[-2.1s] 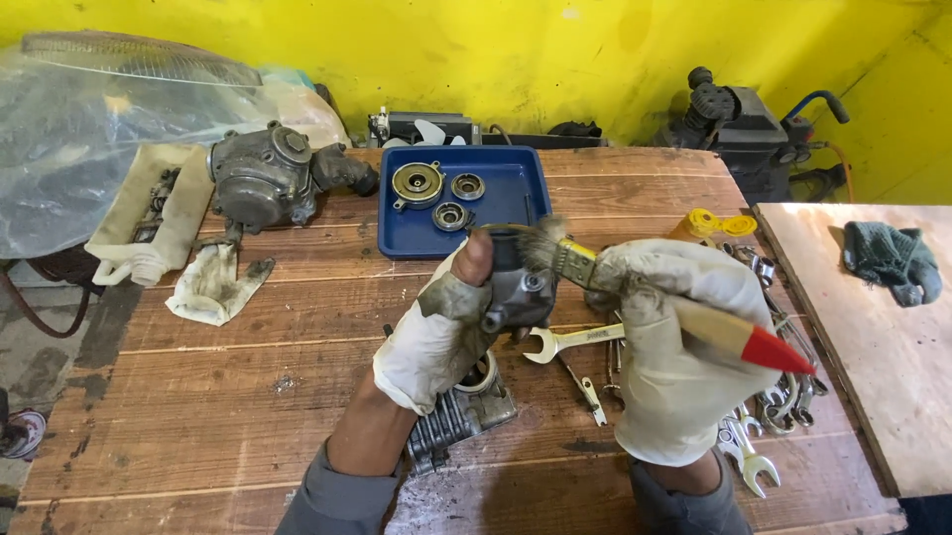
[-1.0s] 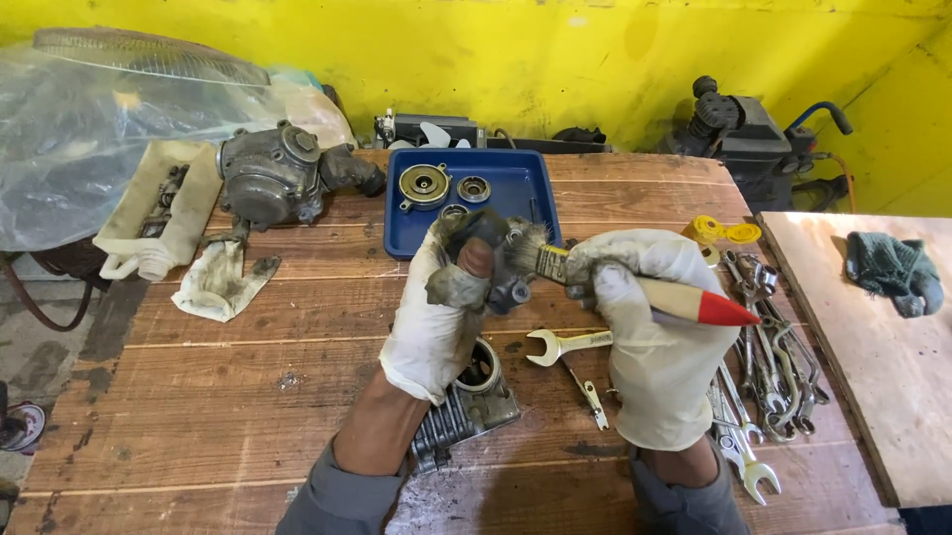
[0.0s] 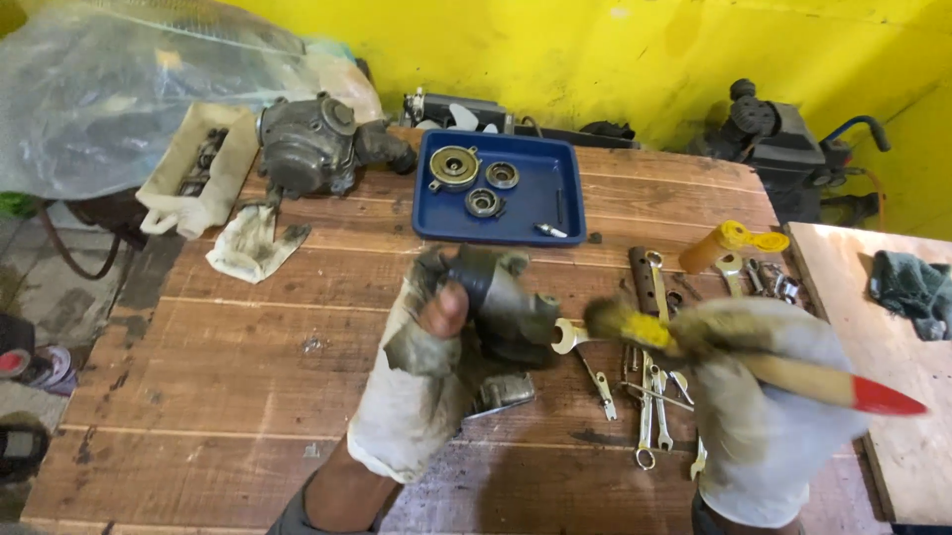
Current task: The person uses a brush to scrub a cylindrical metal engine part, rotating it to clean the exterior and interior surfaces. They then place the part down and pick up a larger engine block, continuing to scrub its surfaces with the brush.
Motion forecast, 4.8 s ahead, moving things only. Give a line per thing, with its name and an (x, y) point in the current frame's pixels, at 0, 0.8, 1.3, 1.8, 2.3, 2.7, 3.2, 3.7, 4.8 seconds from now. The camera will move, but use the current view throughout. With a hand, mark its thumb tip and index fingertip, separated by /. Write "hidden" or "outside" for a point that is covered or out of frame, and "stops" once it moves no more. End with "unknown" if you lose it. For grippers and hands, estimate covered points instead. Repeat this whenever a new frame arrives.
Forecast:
wooden brush with red tip: (753, 364) (772, 512) (686, 515) outside outside outside (658, 472) (631, 481) (703, 512)
cylindrical metal intake pipe with black rubber end: (501, 305) (510, 438) (486, 437) (482, 382) (481, 392) (483, 402) (483, 420) (486, 434) (487, 491)
left hand: (455, 294)/(486, 265) (490, 453)/(497, 370) (448, 455)/(447, 362) (453, 390)/(450, 392) (448, 404)/(433, 365) (461, 426)/(434, 366) (474, 433)/(434, 368) (494, 469)/(431, 361) outside/(461, 458)
right hand: (702, 354)/(705, 325) (706, 500)/(683, 463) (620, 500)/(622, 476) outside/(504, 508) outside/(492, 500) (580, 497)/(557, 482) (629, 472)/(617, 420) (592, 476)/(552, 436) (639, 478)/(594, 455)

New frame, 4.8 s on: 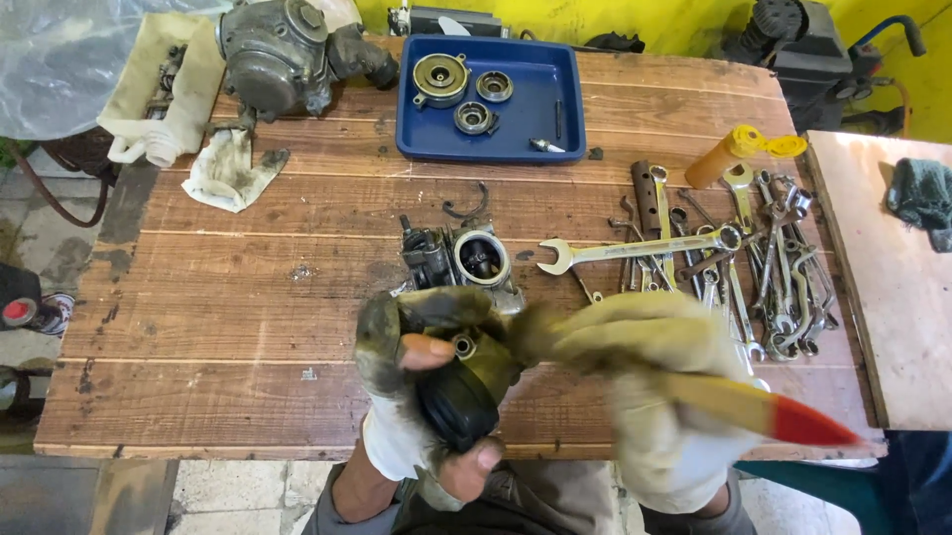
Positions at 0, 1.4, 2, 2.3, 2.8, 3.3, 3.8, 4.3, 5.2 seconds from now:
wooden brush with red tip: (687, 391) (669, 392) (716, 397) (719, 390) (743, 407) (691, 369) (715, 397) (642, 420) (701, 368)
cylindrical metal intake pipe with black rubber end: (469, 386) (476, 368) (479, 344) (490, 342) (495, 312) (503, 303) (498, 306) (502, 299) (505, 311)
left hand: (490, 440)/(440, 355) (404, 347)/(485, 276) (419, 283)/(500, 307) (434, 281)/(509, 305) (428, 278)/(484, 273) (458, 298)/(484, 280) (494, 344)/(422, 281) (470, 303)/(507, 294) (485, 325)/(434, 272)
right hand: (621, 358)/(578, 347) (607, 383)/(563, 377) (671, 426)/(618, 402) (664, 418)/(612, 383) (642, 394)/(618, 379) (612, 346)/(613, 339) (658, 362)/(649, 358) (603, 411)/(571, 371) (685, 356)/(664, 354)

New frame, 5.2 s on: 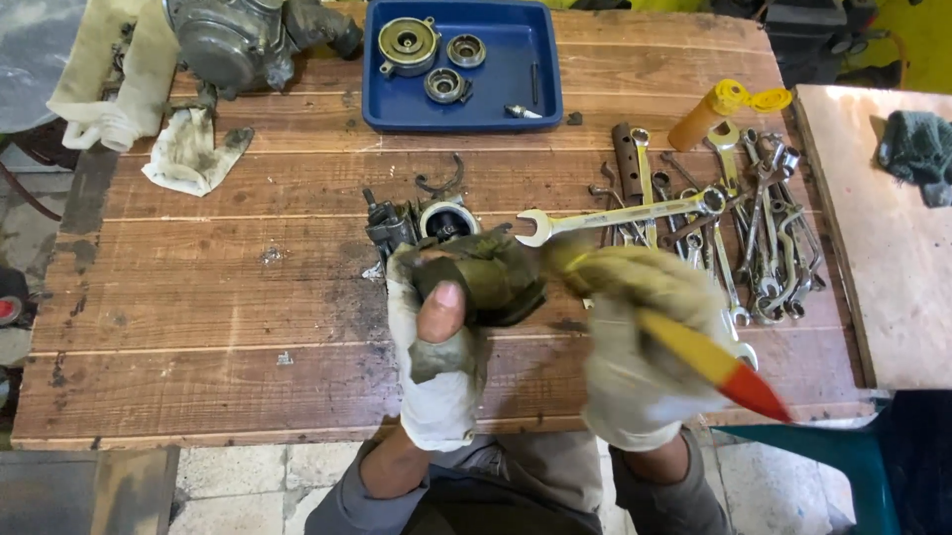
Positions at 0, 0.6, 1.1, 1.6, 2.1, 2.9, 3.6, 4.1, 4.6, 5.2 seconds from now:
wooden brush with red tip: (666, 333) (692, 344) (612, 321) (619, 336) (593, 393) (654, 401) (658, 347) (603, 321) (585, 329) (560, 335)
cylindrical metal intake pipe with black rubber end: (479, 285) (467, 286) (455, 292) (480, 298) (456, 336) (441, 323) (462, 338) (471, 350) (487, 330) (459, 271)
left hand: (455, 300)/(406, 248) (431, 301)/(393, 247) (377, 293)/(433, 247) (430, 329)/(446, 248) (473, 385)/(470, 248) (446, 356)/(430, 248) (440, 340)/(472, 284) (474, 352)/(461, 315) (440, 299)/(417, 222) (441, 236)/(437, 179)
right hand: (652, 321)/(628, 320) (601, 301)/(617, 298) (562, 315)/(581, 298) (554, 321)/(560, 301) (535, 344)/(526, 324) (604, 397)/(582, 377) (602, 372)/(599, 328) (561, 340)/(541, 297) (515, 347)/(488, 325) (512, 334)/(510, 285)

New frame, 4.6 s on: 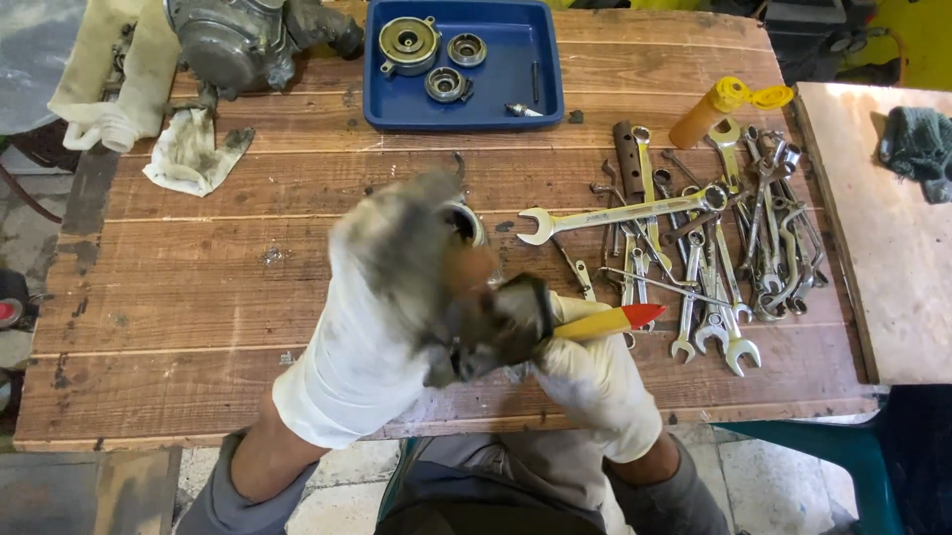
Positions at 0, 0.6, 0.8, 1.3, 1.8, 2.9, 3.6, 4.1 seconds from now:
wooden brush with red tip: (592, 325) (567, 331) (689, 368) (586, 438) (670, 357) (620, 350) (634, 372) (664, 367)
cylindrical metal intake pipe with black rubber end: (494, 327) (465, 268) (454, 259) (459, 268) (464, 277) (445, 277) (470, 295) (459, 284)
left hand: (447, 296)/(424, 218) (447, 232)/(442, 175) (425, 221)/(420, 165) (454, 281)/(450, 179) (477, 276)/(452, 188) (452, 292)/(416, 218) (474, 302)/(457, 217) (432, 259)/(462, 231)
right hand: (523, 344)/(494, 322) (519, 331)/(516, 282) (660, 356)/(629, 313) (547, 423)/(494, 405) (640, 351)/(556, 325) (566, 301)/(553, 286) (584, 342)/(556, 314) (610, 318)/(588, 310)

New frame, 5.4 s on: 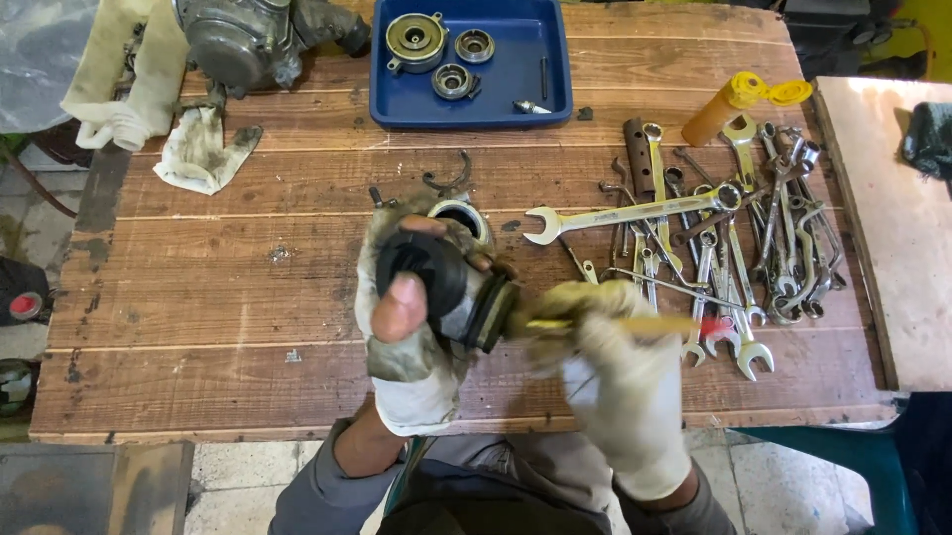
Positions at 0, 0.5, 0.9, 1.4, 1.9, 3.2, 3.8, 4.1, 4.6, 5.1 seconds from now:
wooden brush with red tip: (617, 325) (635, 361) (677, 383) (716, 309) (735, 406) (632, 379) (625, 434) (620, 397) (788, 416) (669, 371)
cylindrical metal intake pipe with black rubber end: (449, 290) (480, 294) (494, 313) (483, 307) (488, 325) (498, 348) (503, 338) (503, 345) (472, 323) (559, 480)
left hand: (413, 276)/(427, 229) (435, 271)/(481, 242) (438, 259)/(504, 248) (537, 357)/(513, 269) (522, 368)/(512, 283) (506, 349)/(513, 290) (491, 369)/(513, 284) (502, 338)/(518, 287) (502, 316)/(479, 267) (617, 476)/(603, 458)
right hand: (592, 316)/(574, 307) (561, 312)/(564, 294) (569, 331)/(572, 321) (634, 272)/(632, 259) (591, 357)/(582, 335) (535, 361)/(531, 346) (565, 402)/(530, 362) (533, 371)/(541, 343) (748, 366)/(716, 327) (646, 345)/(653, 333)

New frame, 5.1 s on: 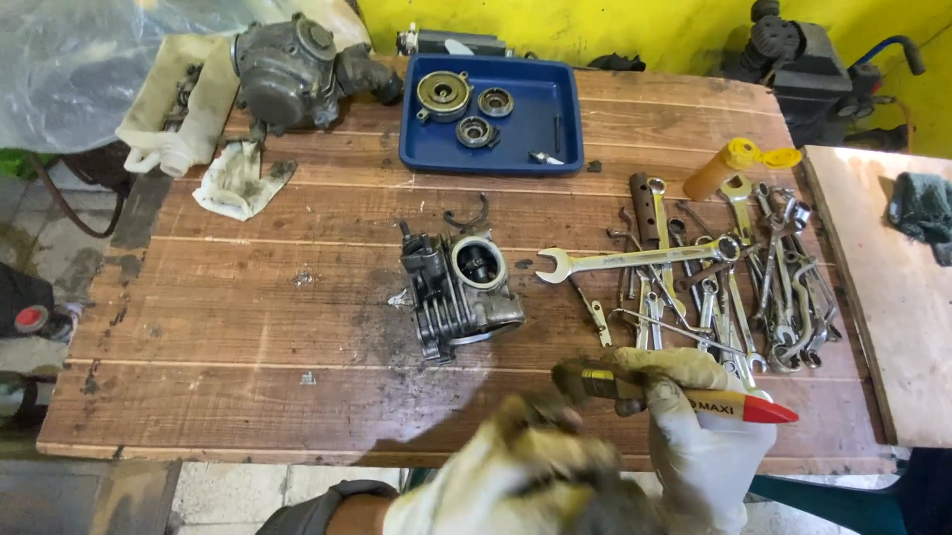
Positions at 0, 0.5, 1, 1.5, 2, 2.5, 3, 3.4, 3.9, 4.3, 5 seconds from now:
wooden brush with red tip: (677, 398) (657, 364) (587, 325) (583, 313) stops
cylindrical metal intake pipe with black rubber end: (573, 502) (501, 397) (474, 313) (447, 289) (402, 288) (377, 332) (490, 416) (572, 372) (581, 369) (574, 379) (582, 390)
finned metal engine block: (461, 290) (461, 290) (461, 290) (461, 290) (461, 290) (461, 290) (461, 290) (461, 290) (457, 282) (480, 291) (485, 284)
left hand: (629, 498)/(614, 484) (519, 448)/(542, 336) (427, 271)/(471, 243) (400, 252)/(434, 227) (330, 261)/(377, 232) (323, 332)/(352, 268) (496, 466)/(474, 347) (456, 366)/(424, 260) (466, 324)/(456, 238) (471, 330)/(509, 246) (484, 311)/(491, 222)
right hand: (652, 379)/(658, 369) (631, 344)/(631, 320) (579, 307)/(593, 279) (637, 295)/(731, 247) (458, 502)/(430, 479) (474, 437)/(472, 354) (521, 409)/(479, 388) (591, 382)/(556, 351) (601, 380)/(580, 349) (595, 389)/(576, 367) (605, 392)/(569, 376)

